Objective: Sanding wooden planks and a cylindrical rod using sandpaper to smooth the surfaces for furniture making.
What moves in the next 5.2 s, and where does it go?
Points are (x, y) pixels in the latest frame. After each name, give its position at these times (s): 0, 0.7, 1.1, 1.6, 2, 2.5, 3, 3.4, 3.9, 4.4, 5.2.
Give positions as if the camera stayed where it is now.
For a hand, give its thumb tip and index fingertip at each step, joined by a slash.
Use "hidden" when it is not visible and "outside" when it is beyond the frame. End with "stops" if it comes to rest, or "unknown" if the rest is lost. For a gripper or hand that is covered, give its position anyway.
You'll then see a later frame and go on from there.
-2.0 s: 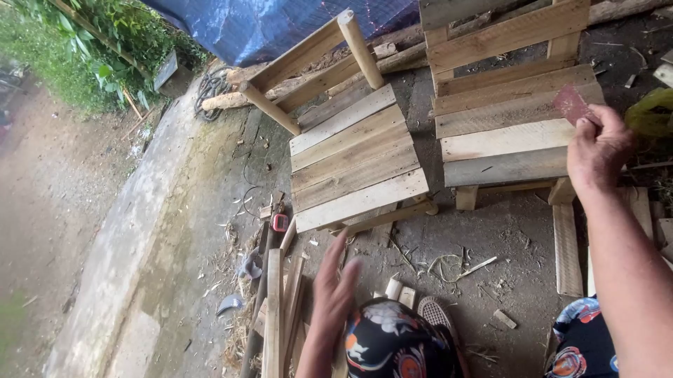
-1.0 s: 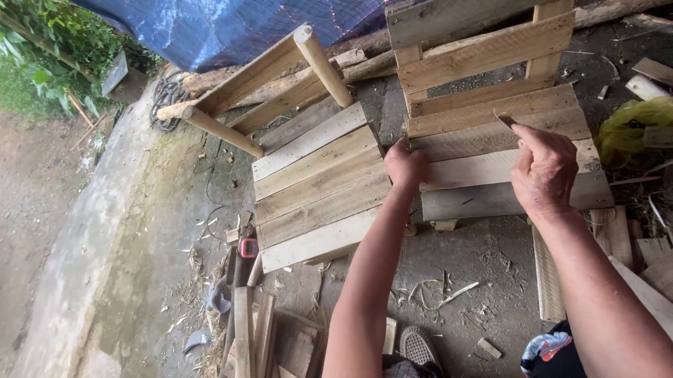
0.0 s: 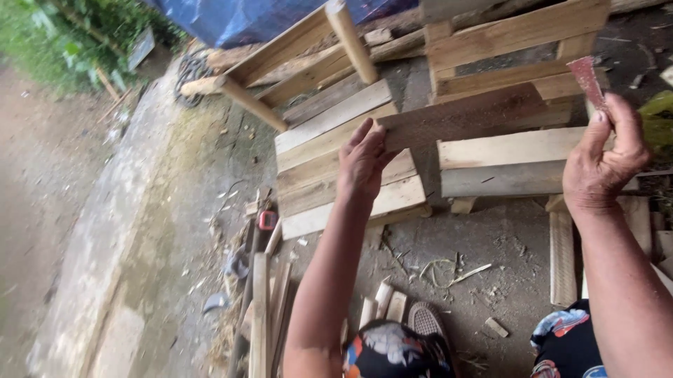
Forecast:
reddish sandpaper piece: (588, 82) (365, 303) (408, 247) (395, 268) (437, 216) (385, 290) (395, 253) (426, 212) (502, 170) (482, 222) (475, 229)
flat brown wooden plank: (463, 117) (441, 236) (414, 270) (407, 264) (408, 278) (414, 259) (417, 259) (418, 267) (419, 260) (430, 265) (452, 246)
left hand: (377, 130)/(371, 121) (369, 307)/(369, 288) (351, 313)/(358, 309) (348, 314)/(353, 300) (349, 316)/(357, 301) (368, 312)/(366, 294) (363, 313)/(363, 295) (364, 317)/(364, 298) (355, 327)/(357, 306) (427, 353)/(401, 333) (400, 320)/(399, 298)
right hand: (604, 118)/(605, 96) (391, 317)/(367, 316) (439, 262)/(423, 260) (437, 274)/(415, 275) (460, 222)/(475, 226) (417, 293)/(395, 290) (434, 268)/(411, 262) (456, 238)/(438, 229) (528, 199)/(516, 189) (507, 237)/(483, 211) (501, 244)/(496, 245)

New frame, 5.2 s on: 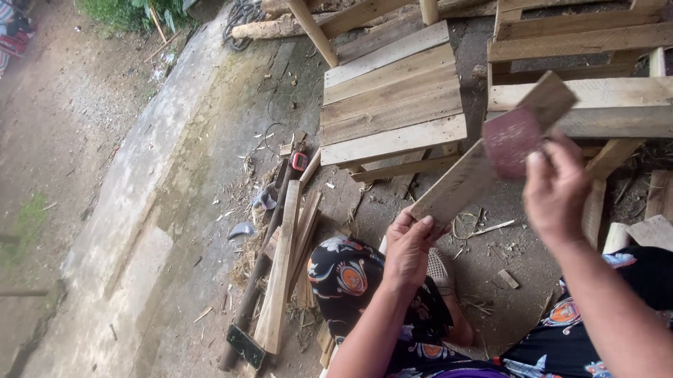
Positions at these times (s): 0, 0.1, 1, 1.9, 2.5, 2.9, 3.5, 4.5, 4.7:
reddish sandpaper piece: (512, 143) (482, 165) (467, 168) (594, 97) (647, 77) outside (556, 119) (649, 63) (617, 82)
flat brown wooden plank: (489, 152) (474, 162) (475, 171) (528, 163) (605, 142) (636, 144) (609, 107) (565, 111) (567, 107)
left hand: (428, 218)/(429, 204) (426, 218)/(425, 204) (409, 216)/(411, 201) (435, 207)/(445, 198) (482, 180)/(519, 194) (513, 218)/(515, 174) (512, 163)/(503, 128) (487, 152)/(483, 117) (491, 152)/(486, 115)
right hand: (535, 156)/(530, 158) (497, 179)/(490, 178) (508, 169)/(500, 187) (619, 142)/(612, 122) (668, 135)/(672, 116) outside (594, 137)/(575, 140) (647, 96)/(628, 91) (649, 103)/(626, 101)

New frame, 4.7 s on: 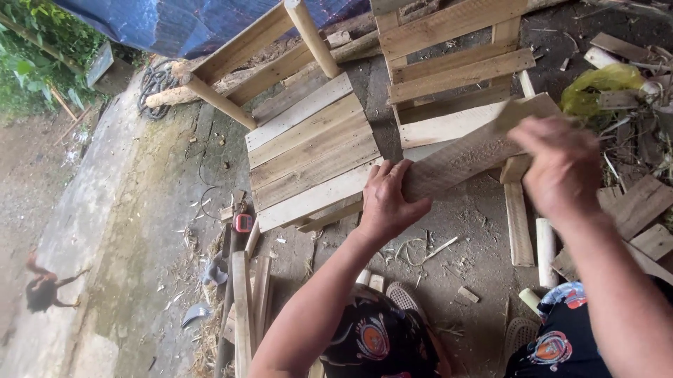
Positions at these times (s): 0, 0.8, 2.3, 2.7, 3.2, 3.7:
reddish sandpaper piece: (512, 119) (580, 101) (563, 112) (571, 109) (594, 104) (598, 100)
flat brown wooden plank: (478, 149) (476, 89) (478, 99) (482, 94) (479, 97) (458, 100)
left hand: (425, 201)/(411, 166) (427, 130)/(419, 97) (408, 124)/(408, 103) (447, 114)/(441, 85) (517, 113)/(498, 82) (530, 114)/(510, 80)
right hand: (542, 135)/(524, 133) (608, 129)/(598, 104) (590, 133)/(583, 113) (597, 133)/(591, 111) (619, 128)/(618, 105) (623, 126)/(625, 102)

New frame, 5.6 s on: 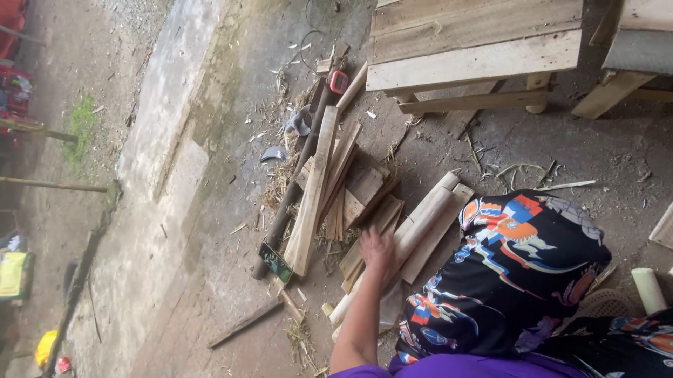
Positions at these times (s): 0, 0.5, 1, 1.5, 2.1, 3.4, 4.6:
reddish sandpaper piece: hidden hidden outside outside outside (599, 168) (574, 170)
cylindrical wooden rod: (397, 248) (382, 269) (376, 246) (369, 217) (378, 118) (581, 183) (581, 219)
left hand: (394, 235)/(376, 226) (396, 276)/(383, 261) (380, 258)/(378, 248) (379, 265)/(376, 234) (435, 178)/(420, 165) (521, 150)/(542, 125) (493, 209)/(521, 184)

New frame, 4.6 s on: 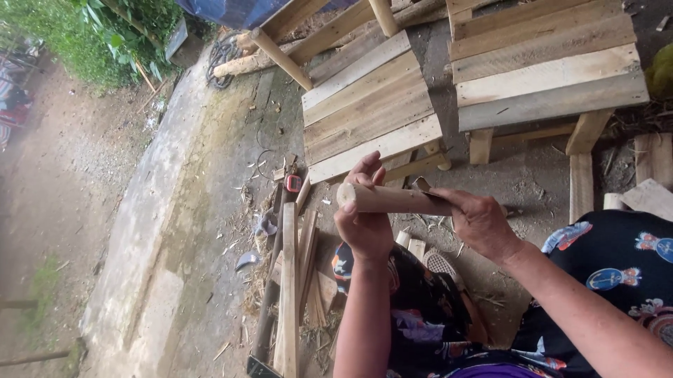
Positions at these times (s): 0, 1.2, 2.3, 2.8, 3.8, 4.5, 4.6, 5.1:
reddish sandpaper piece: (425, 187) (431, 191) (445, 193) (436, 190) (454, 194) (464, 199) (462, 200) (447, 200)
cylindrical wooden rod: (405, 201) (403, 206) (408, 215) (409, 205) (420, 214) (420, 220) (421, 222) (426, 228)
left hand: (355, 205)/(372, 192) (341, 203)/(372, 203) (355, 217)/(379, 206) (344, 191)/(368, 186) (362, 196)/(389, 200) (362, 203)/(388, 212) (364, 204)/(391, 212) (371, 206)/(397, 217)
right hand: (452, 203)/(430, 192) (449, 201)/(434, 195) (461, 200)/(445, 196) (454, 201)/(442, 193) (472, 207)/(459, 198) (479, 213)/(471, 202) (476, 211)/(465, 201) (469, 210)/(455, 199)

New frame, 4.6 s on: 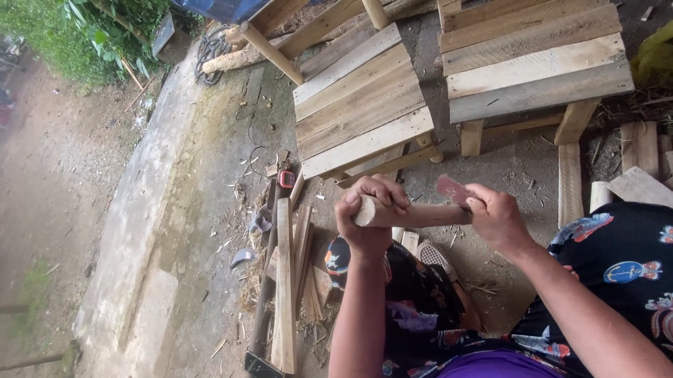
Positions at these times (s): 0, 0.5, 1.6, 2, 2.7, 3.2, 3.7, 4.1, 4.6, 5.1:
reddish sandpaper piece: (454, 191) (439, 191) (471, 190) (481, 162) (457, 159) (438, 159) (451, 163) (459, 165) (453, 166) (511, 188)
cylindrical wooden rod: (414, 214) (420, 220) (444, 203) (446, 185) (417, 183) (401, 185) (411, 186) (406, 186) (404, 183) (418, 185)
left hand: (357, 198)/(384, 206) (364, 200)/(390, 210) (440, 163)/(417, 160) (440, 149)/(419, 152) (380, 156)/(402, 167) (366, 159)/(380, 172) (375, 163)/(386, 175) (371, 160)/(375, 165) (372, 156)/(376, 169) (365, 168)/(373, 177)
right hand: (469, 202)/(458, 192) (462, 201)/(447, 190) (486, 200)/(475, 192) (501, 176)/(489, 162) (471, 176)/(459, 165) (459, 168)/(447, 156) (467, 175)/(457, 165) (472, 181)/(460, 171) (472, 184)/(461, 176) (520, 195)/(521, 189)

